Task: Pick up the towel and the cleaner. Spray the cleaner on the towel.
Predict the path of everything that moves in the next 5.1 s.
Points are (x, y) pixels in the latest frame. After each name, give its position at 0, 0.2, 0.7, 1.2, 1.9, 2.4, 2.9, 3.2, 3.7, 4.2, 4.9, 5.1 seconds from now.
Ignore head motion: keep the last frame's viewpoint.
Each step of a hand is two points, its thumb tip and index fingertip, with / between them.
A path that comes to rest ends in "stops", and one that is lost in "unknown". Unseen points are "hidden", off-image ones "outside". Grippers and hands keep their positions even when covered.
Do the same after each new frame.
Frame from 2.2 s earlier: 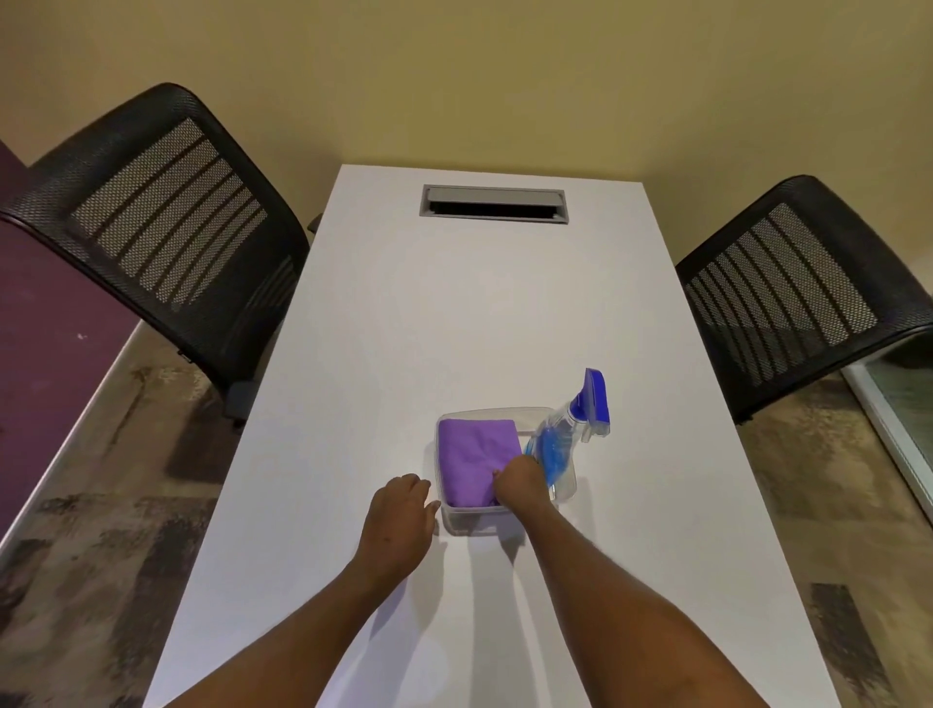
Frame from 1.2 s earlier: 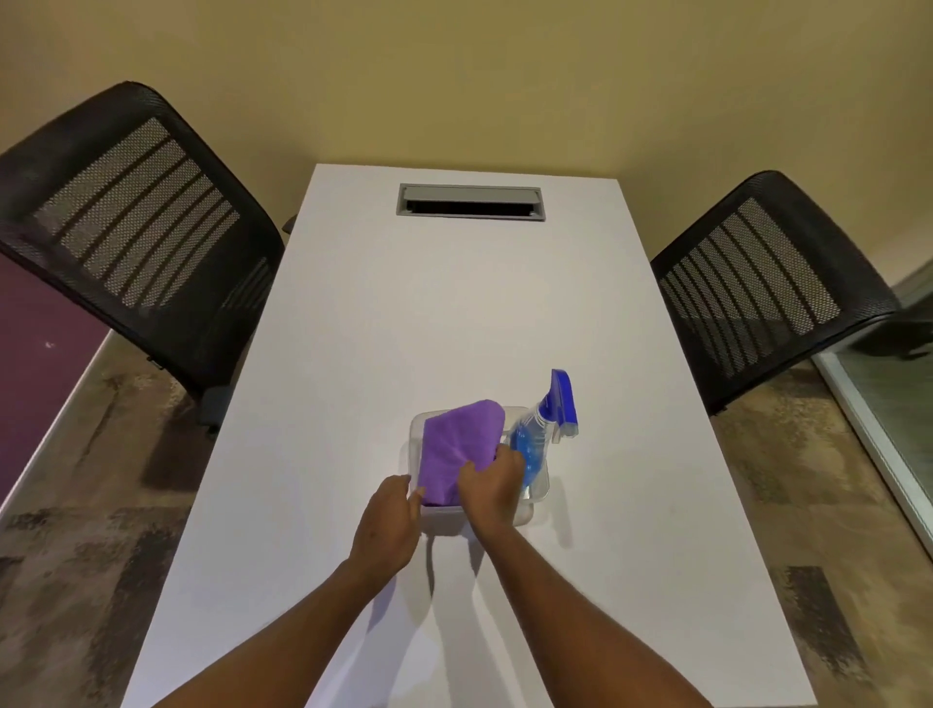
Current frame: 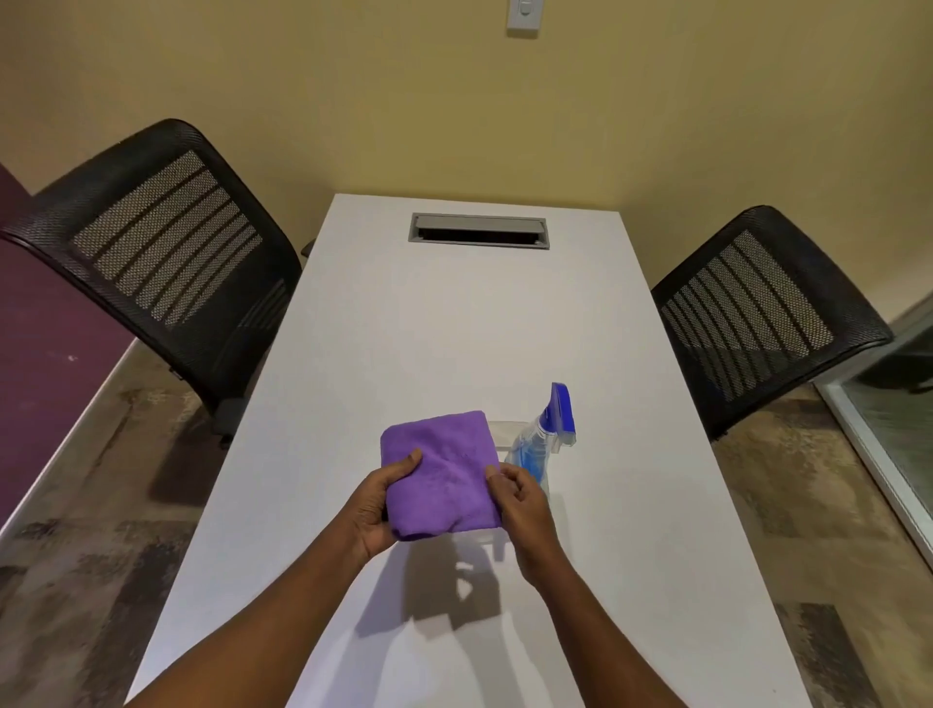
purple towel: (442, 474) (434, 466) (410, 472) (414, 467) (409, 463) (409, 454) (415, 443) (417, 438) (415, 447) (408, 455) (415, 484) (416, 490)
blue cleaner spray bottle: (538, 441) (538, 441) (531, 453) (533, 453) (534, 421) (562, 413) (565, 438) (562, 484) (537, 550) (528, 572) (571, 601) (567, 603)
left hand: (437, 461)/(449, 466) (425, 450)/(431, 454) (394, 452)/(400, 457) (398, 448)/(405, 452) (389, 445)/(400, 448) (388, 435)/(401, 438) (387, 423)/(404, 429) (385, 416)/(403, 427) (366, 421)/(398, 425) (362, 429)/(400, 431) (382, 452)/(401, 451) (379, 455)/(400, 455)
right hand: (487, 468)/(492, 468) (542, 462)/(580, 451) (530, 430)/(538, 409) (526, 445)/(528, 411) (519, 414)/(548, 380) (534, 386)/(559, 363) (541, 412)/(547, 405) (513, 450)/(502, 405) (467, 504)/(470, 488) (442, 518)/(457, 504) (452, 531)/(468, 525) (448, 535)/(473, 535)

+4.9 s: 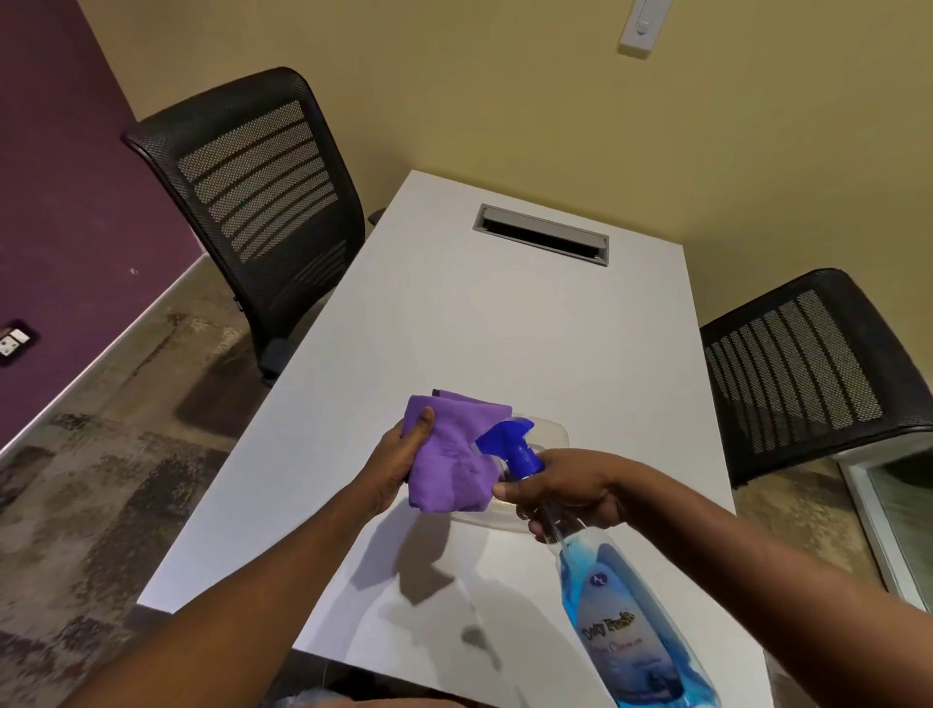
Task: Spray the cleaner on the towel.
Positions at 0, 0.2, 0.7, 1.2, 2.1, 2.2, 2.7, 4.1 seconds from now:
purple towel: (453, 451) (453, 457) (449, 454) (446, 442) (445, 436) (444, 433) (443, 429) (445, 447)
blue cleaner spray bottle: (598, 584) (598, 583) (573, 568) (582, 587) (580, 583) (579, 576) (598, 583) (563, 581)
left hand: (432, 413)/(444, 419) (429, 416)/(442, 422) (421, 413)/(438, 422) (419, 402)/(442, 418) (410, 397)/(440, 413) (411, 398)/(441, 411) (407, 394)/(438, 408) (417, 409)/(444, 423)
right hand: (492, 497)/(504, 497) (490, 499)/(510, 506) (477, 481)/(496, 484) (485, 516)/(497, 511) (492, 499)/(511, 501) (497, 494)/(507, 490) (511, 511)/(520, 505) (470, 520)/(486, 509)

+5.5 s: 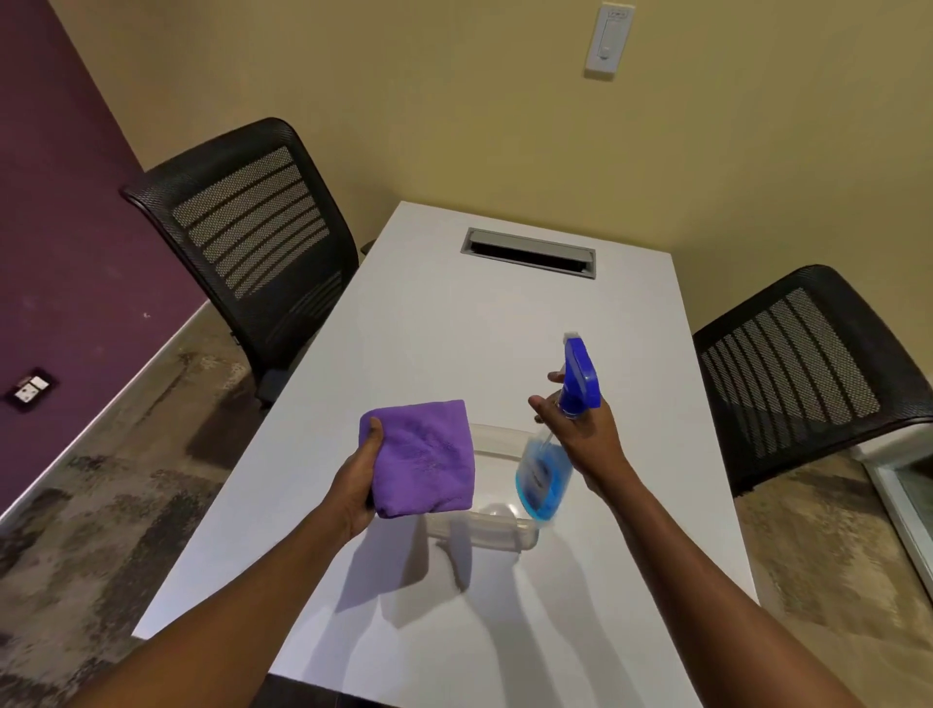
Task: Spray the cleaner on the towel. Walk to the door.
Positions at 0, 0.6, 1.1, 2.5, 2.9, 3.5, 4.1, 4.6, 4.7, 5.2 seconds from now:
purple towel: (420, 457) (401, 460) (400, 461) (418, 470) (435, 478) (390, 504) (205, 631) outside outside outside
blue cleaner spray bottle: (555, 442) (536, 441) (535, 447) (544, 453) (549, 448) (549, 448) (549, 448) (549, 448) (549, 448) hidden
left hand: (384, 423)/(414, 434) (361, 427)/(393, 438) (363, 428)/(395, 438) (380, 436)/(410, 445) (399, 443)/(429, 451) (338, 492)/(376, 486) (89, 631)/(148, 616) outside outside outside
right hand: (532, 398)/(549, 379) (518, 403)/(538, 406) (520, 408)/(542, 408) (532, 431)/(573, 412) (547, 494)/(564, 495) (427, 518)/(418, 504) (234, 625)/(244, 589) outside outside outside

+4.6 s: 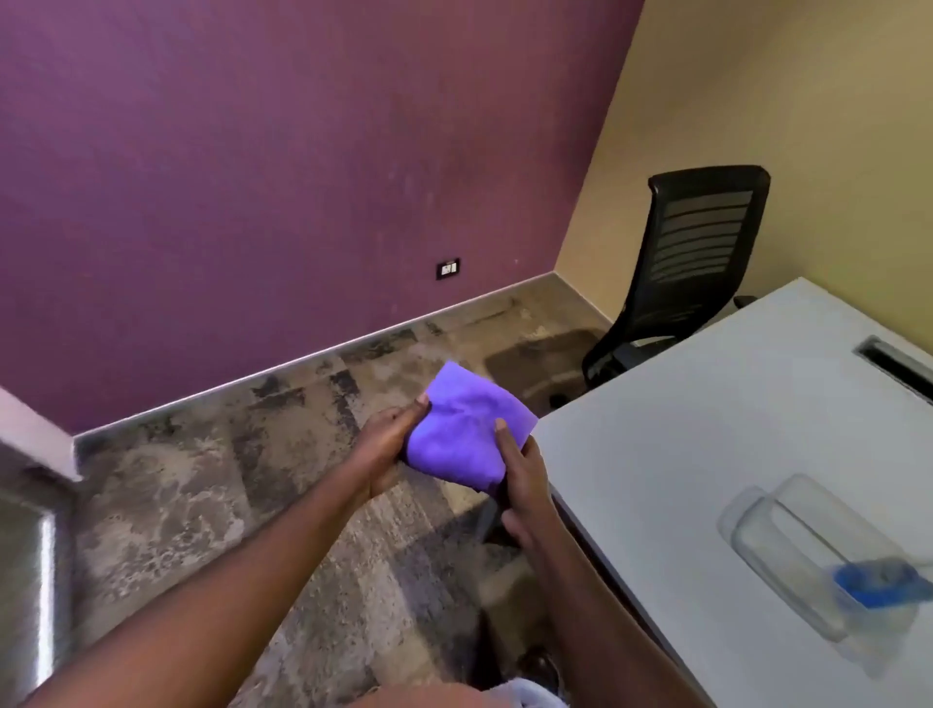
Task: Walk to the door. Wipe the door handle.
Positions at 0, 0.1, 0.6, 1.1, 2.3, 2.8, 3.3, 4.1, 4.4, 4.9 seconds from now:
purple towel: (468, 426) (432, 420) (301, 411) (186, 411) outside outside outside outside outside hidden
left hand: (428, 398)/(440, 416) (388, 398)/(399, 416) (255, 416)/(272, 420) (135, 437)/(154, 433) outside outside unknown
right hand: (493, 420)/(492, 413) (456, 410)/(455, 403) (311, 389)/(301, 413) (189, 376)/(164, 419) outside outside outside outside outside unknown

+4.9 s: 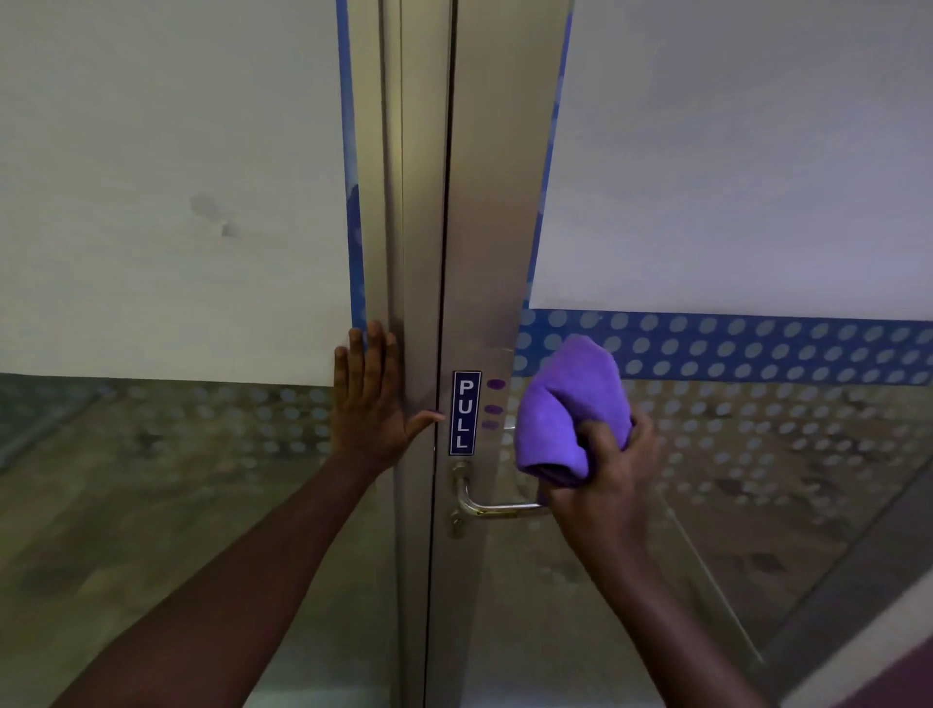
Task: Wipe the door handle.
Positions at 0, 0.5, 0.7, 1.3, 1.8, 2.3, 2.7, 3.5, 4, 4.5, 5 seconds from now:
purple towel: (571, 407) (521, 366) (519, 363) (499, 415) (503, 433) (556, 344) (533, 358) (558, 408) (643, 448) (628, 495) (629, 550)
right hand: (539, 474)/(569, 433) (521, 383)/(515, 375) (504, 382)/(505, 375) (498, 441)/(495, 447) (503, 461)/(503, 458) (544, 375)/(540, 369) (532, 388)/(515, 381) (560, 451)/(544, 434) (620, 483)/(632, 445) (612, 502)/(622, 483) (622, 542)/(650, 541)

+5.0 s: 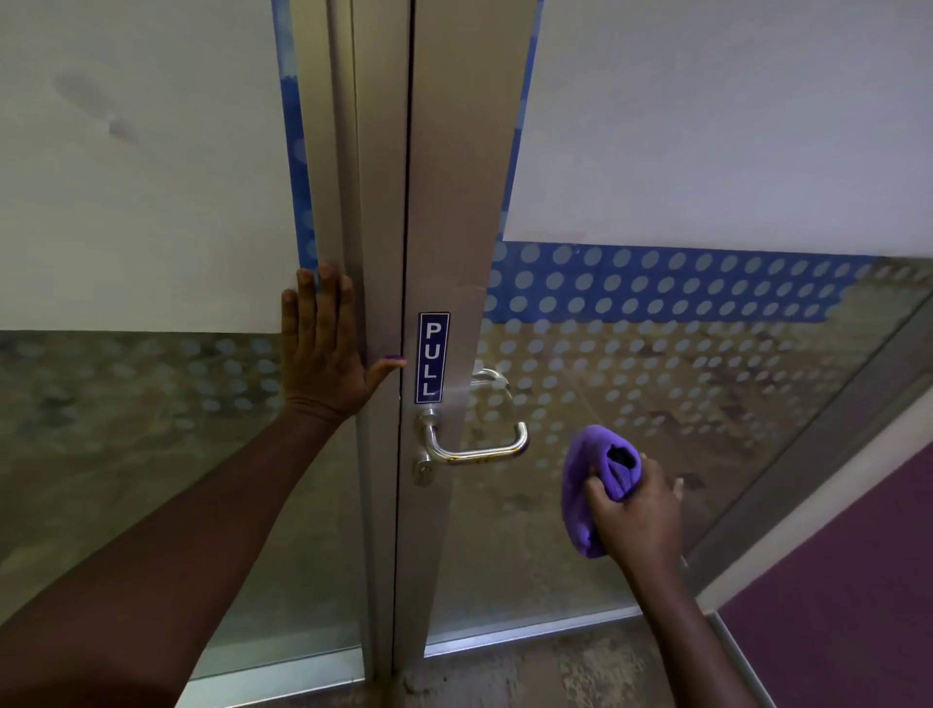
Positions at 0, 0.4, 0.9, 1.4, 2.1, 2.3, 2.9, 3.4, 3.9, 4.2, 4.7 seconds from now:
purple towel: (598, 485) (567, 466) (534, 467) (508, 464) (456, 466) (448, 465) (450, 467) (474, 460) (503, 454) (507, 453) (511, 455)
right hand: (591, 478)/(617, 474) (570, 463)/(588, 456) (519, 469)/(548, 418) (488, 467)/(535, 416) (397, 476)/(447, 432) (384, 489)/(434, 434) (420, 469)/(418, 435) (446, 461)/(437, 442) (485, 455)/(474, 443) (500, 445)/(487, 438) (493, 501)/(491, 436)

